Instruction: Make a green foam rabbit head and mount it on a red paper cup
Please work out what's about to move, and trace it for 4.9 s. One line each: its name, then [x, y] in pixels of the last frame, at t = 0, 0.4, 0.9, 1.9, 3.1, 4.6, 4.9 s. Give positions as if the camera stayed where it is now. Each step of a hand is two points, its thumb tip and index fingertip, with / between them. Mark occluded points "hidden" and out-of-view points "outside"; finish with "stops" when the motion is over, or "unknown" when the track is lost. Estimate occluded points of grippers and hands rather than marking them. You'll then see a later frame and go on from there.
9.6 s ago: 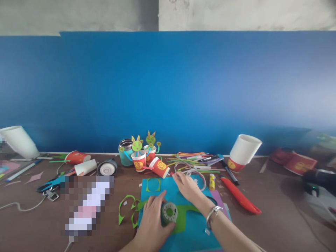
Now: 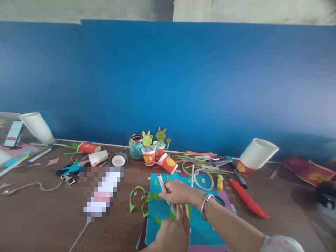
white marker with red end: [163, 186] [162, 186] [166, 184] [176, 180] [207, 223] [187, 208] [194, 215]
green foam sheet: [180, 213] [180, 213] [181, 213] [182, 211] [193, 208] [190, 214] [190, 214]
left hand: [189, 227]/[188, 204] [188, 227]/[188, 205] [187, 226]/[185, 206] [186, 226]/[184, 207] [176, 227]/[184, 206] [182, 208]/[176, 209] [187, 216]/[177, 211]
right hand: [161, 195]/[168, 199] [161, 196]/[167, 199] [163, 191]/[170, 195] [172, 184]/[178, 191] [192, 213]/[194, 223] [184, 218]/[181, 198] [190, 221]/[186, 205]

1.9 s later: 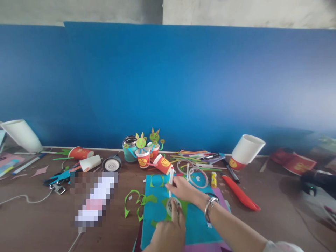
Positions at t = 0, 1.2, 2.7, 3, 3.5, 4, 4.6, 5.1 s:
white marker with red end: [171, 181] [202, 221] [182, 207] [189, 214] [162, 240] [159, 232] [161, 234] [172, 244]
green foam sheet: [177, 211] [190, 208] [189, 218] stops
left hand: [182, 226]/[180, 207] [172, 228]/[180, 206] [178, 208]/[172, 210] [182, 215]/[172, 211] [184, 218]/[172, 208] [183, 217]/[173, 209] [182, 218]/[172, 206] [182, 217]/[172, 205]
right hand: [167, 185]/[173, 192] [187, 212]/[189, 222] [179, 218]/[176, 198] [185, 220]/[181, 204] [168, 239]/[160, 235] [166, 234]/[159, 227] [167, 232]/[161, 230] outside/[170, 246]

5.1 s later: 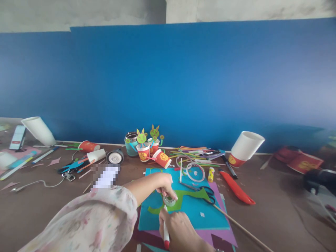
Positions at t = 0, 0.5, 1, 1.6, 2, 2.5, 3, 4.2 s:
small round tape roll: [170, 200] [170, 200] [170, 200] [169, 199] [170, 200] [174, 197] [178, 194] [178, 190]
white marker with red end: [166, 228] [179, 228] [189, 217] [193, 205] [200, 184] [196, 195] [196, 184] [200, 188]
green foam sheet: [176, 202] [176, 202] [176, 202] [176, 202] [176, 202] [176, 202] [176, 200] [175, 183]
left hand: [177, 205]/[167, 194] [178, 204]/[168, 193] [177, 206]/[167, 195] [177, 206]/[167, 195] [175, 204]/[165, 198] [172, 188]/[165, 186] [178, 202]/[175, 179] [175, 198]/[178, 179]
right hand: [171, 236]/[163, 229] [176, 226]/[174, 231] [181, 215]/[182, 228] [184, 203]/[186, 212] [189, 177]/[190, 185] [186, 183]/[184, 191] [196, 178]/[186, 178] [193, 179]/[189, 182]

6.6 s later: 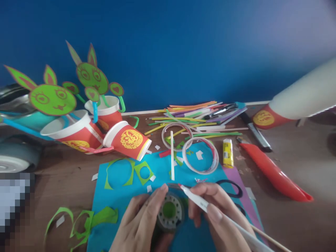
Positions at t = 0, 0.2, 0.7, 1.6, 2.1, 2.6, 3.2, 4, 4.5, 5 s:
small round tape roll: [170, 211] [169, 213] [171, 216] [168, 225] [167, 228] [166, 225] [167, 224] [156, 238] [161, 226] [167, 222]
white marker with red end: [223, 220] [233, 232] [230, 231] [231, 233] [211, 235] [203, 246] [193, 220] [158, 234] outside outside
green foam sheet: [158, 231] [154, 238] [155, 244] outside outside outside outside hidden hidden hidden
left hand: [164, 227]/[167, 191] [162, 227]/[167, 192] [163, 231]/[168, 195] [164, 235]/[167, 199] [163, 235]/[166, 202] [161, 233]/[167, 202] [163, 233]/[166, 197] [160, 229]/[161, 214] [163, 231]/[158, 197] [161, 236]/[162, 191]
right hand: [209, 202]/[191, 195] [204, 202]/[191, 196] [203, 204]/[189, 202] [199, 219]/[198, 221] [185, 224]/[191, 241] [176, 233]/[179, 247] [173, 221]/[181, 237] [165, 240]/[156, 241] outside outside/[202, 224]

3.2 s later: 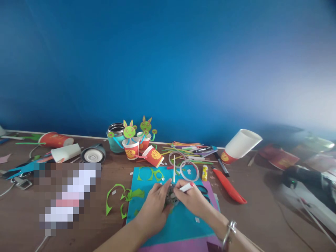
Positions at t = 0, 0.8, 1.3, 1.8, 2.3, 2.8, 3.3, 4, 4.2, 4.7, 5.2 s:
small round tape roll: [172, 196] [167, 197] [170, 195] [172, 195] [159, 186] [154, 183] [186, 207] [184, 206] [184, 205] hidden hidden
white marker with red end: [184, 188] [169, 193] [181, 196] [202, 199] [199, 210] [207, 208] [203, 208] [204, 209] [205, 208] hidden hidden
green foam sheet: [167, 201] hidden hidden [183, 198] [162, 207] [163, 207] [146, 208] [142, 207] stops
left hand: [169, 204]/[173, 181] [167, 202]/[172, 180] [169, 205]/[171, 177] [168, 205]/[171, 179] [159, 188]/[153, 170] [155, 186]/[147, 168] [187, 218]/[184, 187] [181, 217]/[182, 189] [178, 217]/[184, 188] unknown
right hand: [176, 189]/[179, 196] [172, 194]/[168, 197] [174, 196]/[174, 200] [195, 199]/[187, 190] [202, 218]/[186, 198] [208, 225]/[194, 198] [205, 224]/[191, 197] [203, 221]/[191, 197] [202, 219]/[191, 196] unknown

